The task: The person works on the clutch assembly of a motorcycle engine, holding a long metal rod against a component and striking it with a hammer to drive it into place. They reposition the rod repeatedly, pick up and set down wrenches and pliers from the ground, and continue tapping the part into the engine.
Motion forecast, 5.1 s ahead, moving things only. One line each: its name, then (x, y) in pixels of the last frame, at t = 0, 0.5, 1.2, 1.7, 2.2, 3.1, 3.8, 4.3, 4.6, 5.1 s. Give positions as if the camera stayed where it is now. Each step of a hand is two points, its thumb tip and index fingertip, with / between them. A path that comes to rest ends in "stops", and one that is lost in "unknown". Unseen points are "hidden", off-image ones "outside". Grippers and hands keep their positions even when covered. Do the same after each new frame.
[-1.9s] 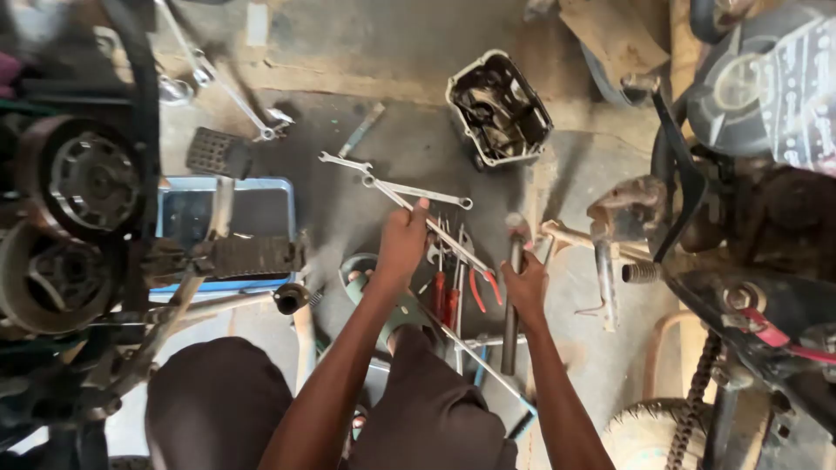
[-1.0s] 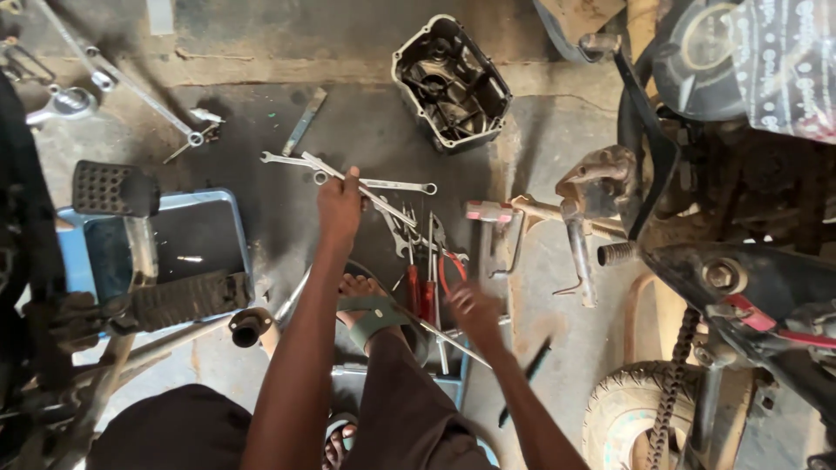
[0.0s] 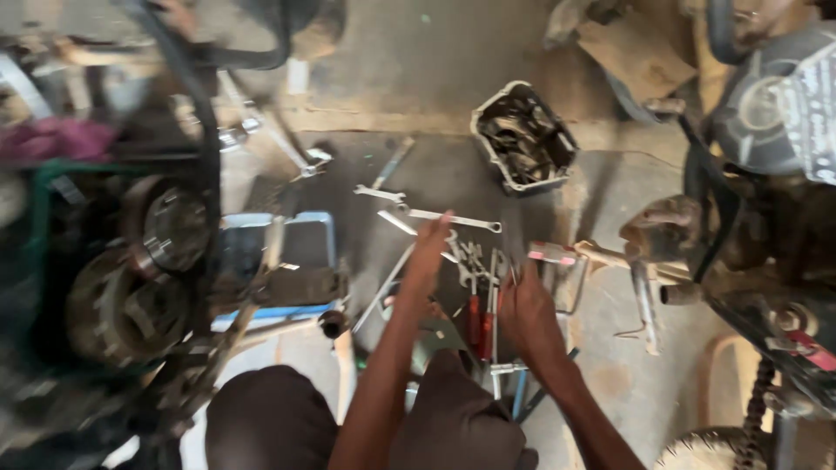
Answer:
red-headed hammer: (549, 274) (549, 274) (549, 274) (549, 274) (549, 274) (549, 274) (549, 274) (549, 274) (547, 291) (554, 293)
long T-handle wrench with teal grip: (520, 300) (373, 330) (373, 297) (361, 294) (357, 279) (357, 299) (465, 343) (447, 335) stops
short metal screwdriver bit: hidden hidden (226, 234) (192, 234) (181, 233) (179, 241) (197, 234) (209, 228) (217, 237) (200, 244)
left hand: (447, 217)/(449, 219) (263, 143)/(296, 159) (184, 229)/(192, 202) (175, 230)/(186, 207) (164, 233)/(181, 209) (169, 237)/(194, 224) (169, 237)/(206, 221) (188, 225)/(214, 214) (184, 235)/(214, 221) (178, 239)/(206, 223)
right hand: (511, 277)/(515, 273) (396, 309)/(372, 248) (510, 248)/(486, 230) (512, 247)/(487, 229) (517, 206)/(486, 225) (518, 236)/(501, 259) (529, 339)/(518, 345) (523, 370)/(532, 379) (536, 316)/(557, 330) (546, 329)/(558, 328)

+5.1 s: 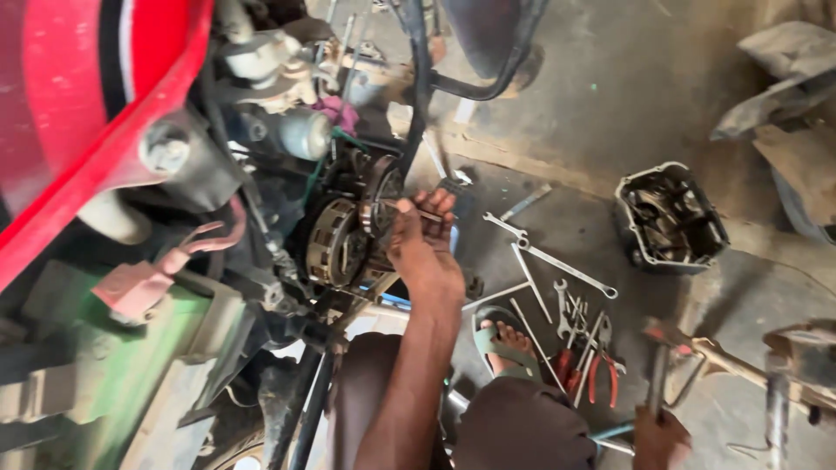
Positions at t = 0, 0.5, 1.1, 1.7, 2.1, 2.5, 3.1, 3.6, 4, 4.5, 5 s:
red-headed hammer: (660, 372) (698, 346) (495, 259) (467, 257) (471, 251) (478, 266) (488, 257) (661, 349) (667, 362) (659, 359) (659, 359)
long T-handle wrench with teal grip: (551, 369) (551, 369) (551, 369) (551, 369) (551, 369) (551, 369) (551, 369) (551, 369) (551, 369) (562, 374) (601, 317)
short metal screwdriver bit: (414, 210) (412, 209) (408, 208) (409, 208) (412, 203) (406, 209) (419, 205) (422, 209) (439, 209) (433, 205) (417, 207)
left hand: (404, 202)/(422, 197) (401, 201)/(421, 195) (397, 203)/(419, 197) (399, 201)/(419, 196) (400, 198)/(419, 192) (397, 198)/(415, 194) (403, 196)/(421, 191) (407, 201)/(425, 194) (425, 201)/(441, 198) (418, 199)/(434, 193) (402, 203)/(418, 194)
right hand: (640, 406)/(653, 411) (661, 382)/(659, 392) (493, 267)/(479, 281) (467, 266)/(462, 281) (476, 257)/(469, 270) (487, 269)/(470, 285) (490, 258)/(482, 279) (647, 342)/(649, 349) (654, 362)/(663, 364) (579, 418)/(586, 415) (696, 366)/(673, 359)

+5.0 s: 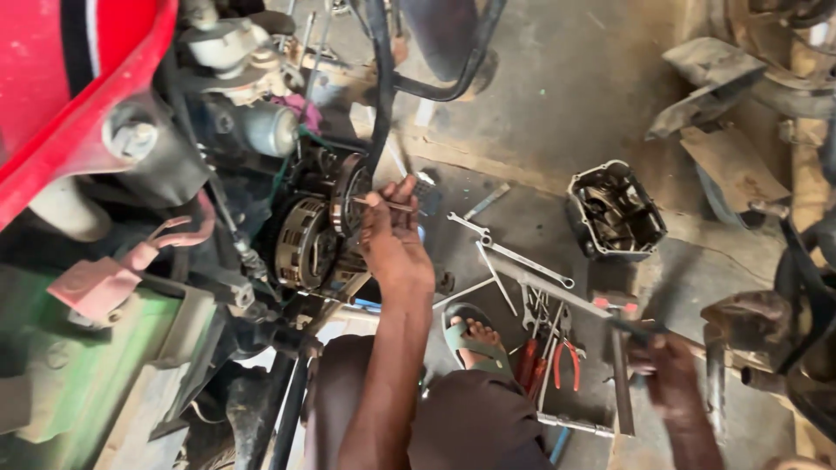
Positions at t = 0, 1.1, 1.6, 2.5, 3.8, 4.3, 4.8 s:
long T-handle wrench with teal grip: (568, 298) (542, 248) (522, 237) (517, 240) (554, 301) (535, 263) (560, 276)
short metal screwdriver bit: (385, 204) (385, 202) (375, 204) (368, 210) (379, 246) (392, 230) (392, 226)
left hand: (371, 199)/(385, 191) (371, 195)/(388, 191) (373, 211)/(403, 191) (378, 209)/(398, 208) (441, 246)/(432, 261) (375, 235)/(384, 221) (372, 225)/(379, 220)
right hand: (655, 339)/(634, 335) (656, 270)/(626, 284) (651, 265)/(655, 289) (651, 274)/(646, 296) (503, 356)/(504, 344) (662, 301)/(648, 324) (649, 313)/(638, 331)

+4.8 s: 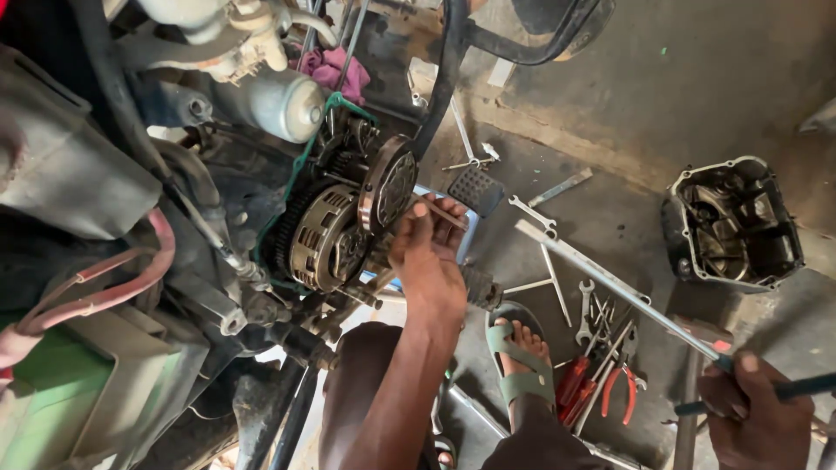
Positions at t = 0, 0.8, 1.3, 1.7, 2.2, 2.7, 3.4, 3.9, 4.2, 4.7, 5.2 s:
red-headed hammer: (692, 372) (692, 372) (692, 372) (697, 351) (688, 314) (633, 312) (606, 289) (520, 272) (522, 267) (506, 265) (502, 262)
long T-handle wrench with teal grip: (640, 304) (572, 358) stops
short metal screwdriver bit: (440, 211) (454, 201) (447, 201) (448, 203) (441, 203) (441, 203) (451, 195) (447, 188) (444, 190) (441, 194) (435, 195)
left hand: (417, 207)/(425, 201) (434, 196)/(443, 190) (436, 203)/(437, 192) (432, 202)/(434, 196) (429, 200)/(435, 198) (430, 198)/(430, 196) (439, 186)/(434, 183) (437, 184)/(434, 181) (434, 185)/(431, 184) (449, 194)/(448, 187) (439, 193)/(437, 191)
right hand: (743, 361)/(720, 376) (602, 409)/(592, 409) (667, 367)/(700, 366) (683, 360)/(697, 360) (675, 336)/(685, 324) (626, 344)/(629, 320) (608, 286)/(568, 297) (521, 271)/(487, 289) (518, 268)/(487, 291) (504, 267)/(478, 292) (501, 270)/(473, 293)

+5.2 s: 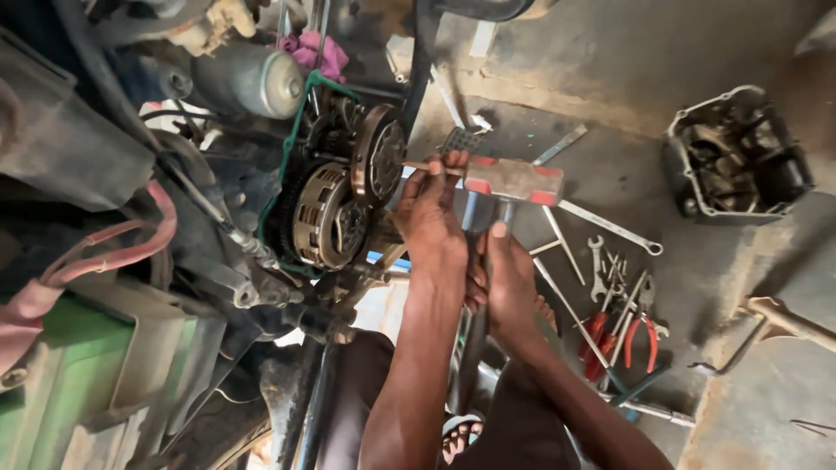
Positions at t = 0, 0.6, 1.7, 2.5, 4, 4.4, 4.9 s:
red-headed hammer: (504, 219) (534, 219) (713, 325) (686, 353) stops
long T-handle wrench with teal grip: (579, 326) (579, 326) (579, 326) (585, 328) (626, 230) (620, 223) (616, 211)
short metal screwdriver bit: (435, 167) (434, 165) (466, 168) (463, 169) (447, 171) stops
left hand: (439, 164)/(436, 163) (436, 161)/(435, 160) (460, 169)/(459, 156) (472, 177)/(467, 161) (461, 175)/(457, 162) (461, 176)/(456, 163) (445, 172)/(455, 160)
right hand: (505, 229)/(481, 256) (527, 220)/(500, 247) (690, 316)/(702, 317) (611, 378)/(622, 363) (789, 252)/(742, 258) (772, 242)/(724, 252) (764, 220)/(747, 239)

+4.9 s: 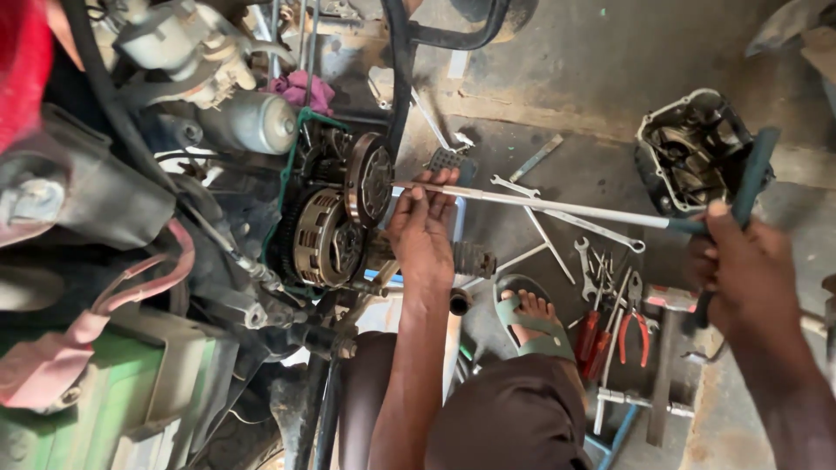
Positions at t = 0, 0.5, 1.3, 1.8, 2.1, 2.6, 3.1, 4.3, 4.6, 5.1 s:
long T-handle wrench with teal grip: (581, 210) (589, 216) (574, 221) (576, 228) (581, 209) (575, 228) (566, 237) (559, 229) (564, 222) (579, 227)
short metal screwdriver bit: (419, 185) (416, 188) (404, 192) (408, 201) (410, 198) (412, 194) (407, 195) (398, 178) (399, 166) (402, 171)
left hand: (420, 189)/(429, 177) (413, 192)/(424, 179) (477, 206)/(468, 200) (768, 193)/(753, 193) (765, 280)/(754, 265) (504, 226)/(526, 248) (406, 200)/(414, 194) (409, 190)/(424, 167) (414, 180)/(432, 155) (417, 184)/(437, 164)
right hand: (715, 207)/(703, 225) (718, 215)/(707, 239) (718, 218)/(688, 246) (705, 260)/(696, 279) unknown

